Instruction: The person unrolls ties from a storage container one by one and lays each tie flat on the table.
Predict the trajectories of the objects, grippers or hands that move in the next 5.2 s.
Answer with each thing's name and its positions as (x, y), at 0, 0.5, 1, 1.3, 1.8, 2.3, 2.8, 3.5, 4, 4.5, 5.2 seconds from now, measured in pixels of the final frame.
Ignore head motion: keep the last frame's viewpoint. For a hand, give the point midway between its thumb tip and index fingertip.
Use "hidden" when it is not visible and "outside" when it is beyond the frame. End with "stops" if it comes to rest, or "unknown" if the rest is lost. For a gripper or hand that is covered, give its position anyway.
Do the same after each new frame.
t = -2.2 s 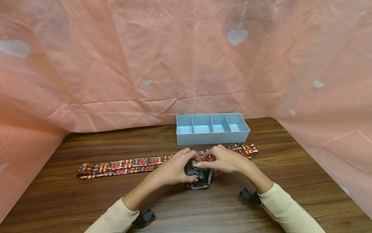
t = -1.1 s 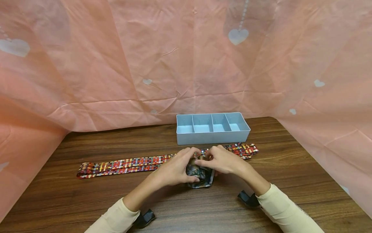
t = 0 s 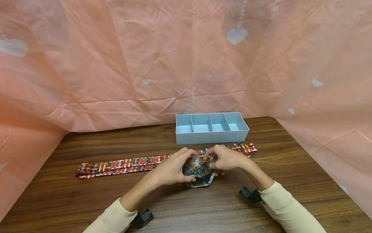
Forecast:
left hand: (200, 169) (199, 170) (198, 173) (198, 173) (198, 172) (197, 173) (199, 172) (197, 169) (191, 169) (187, 174) (190, 174)
right hand: (211, 164) (213, 165) (214, 170) stops

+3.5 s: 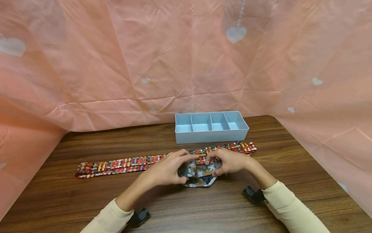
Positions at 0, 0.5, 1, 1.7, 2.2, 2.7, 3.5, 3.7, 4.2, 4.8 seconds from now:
brown, grey and white patterned tie: (199, 173) (197, 174) (196, 175) (195, 175) (193, 175) (193, 175) stops
left hand: (197, 168) (191, 168) (186, 173) (190, 173) (186, 169) (185, 169) (182, 165) (182, 164) (178, 164) (179, 164)

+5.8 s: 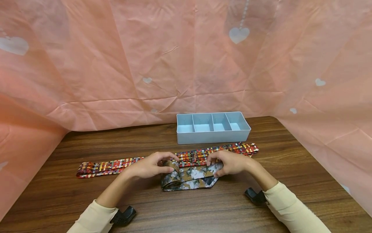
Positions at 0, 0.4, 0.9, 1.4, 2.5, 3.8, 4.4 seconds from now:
brown, grey and white patterned tie: (191, 176) (190, 176) (190, 177) (189, 177) (187, 177) (184, 178) (183, 178)
left hand: (180, 165) (179, 166) (178, 166) (179, 166) (176, 166) (170, 169) (168, 170)

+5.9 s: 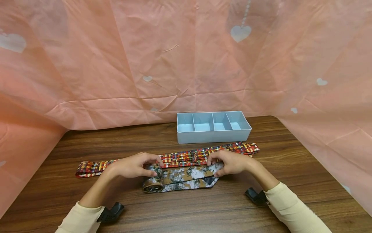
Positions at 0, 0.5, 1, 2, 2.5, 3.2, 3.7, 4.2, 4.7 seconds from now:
left hand: (164, 172) (163, 170) (165, 170) (162, 172) (159, 172) (164, 173) (162, 173) (157, 171) (154, 172)

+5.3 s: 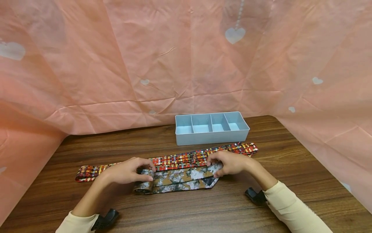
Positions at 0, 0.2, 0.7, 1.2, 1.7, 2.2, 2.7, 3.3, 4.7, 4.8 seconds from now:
brown, grey and white patterned tie: (177, 180) (176, 180) (175, 180) (174, 180) (173, 180) (172, 181) (172, 181) (171, 181) stops
left hand: (158, 176) (157, 176) (152, 176) (147, 175) (148, 177) (146, 177) (146, 178) (145, 178) (138, 175) (137, 175)

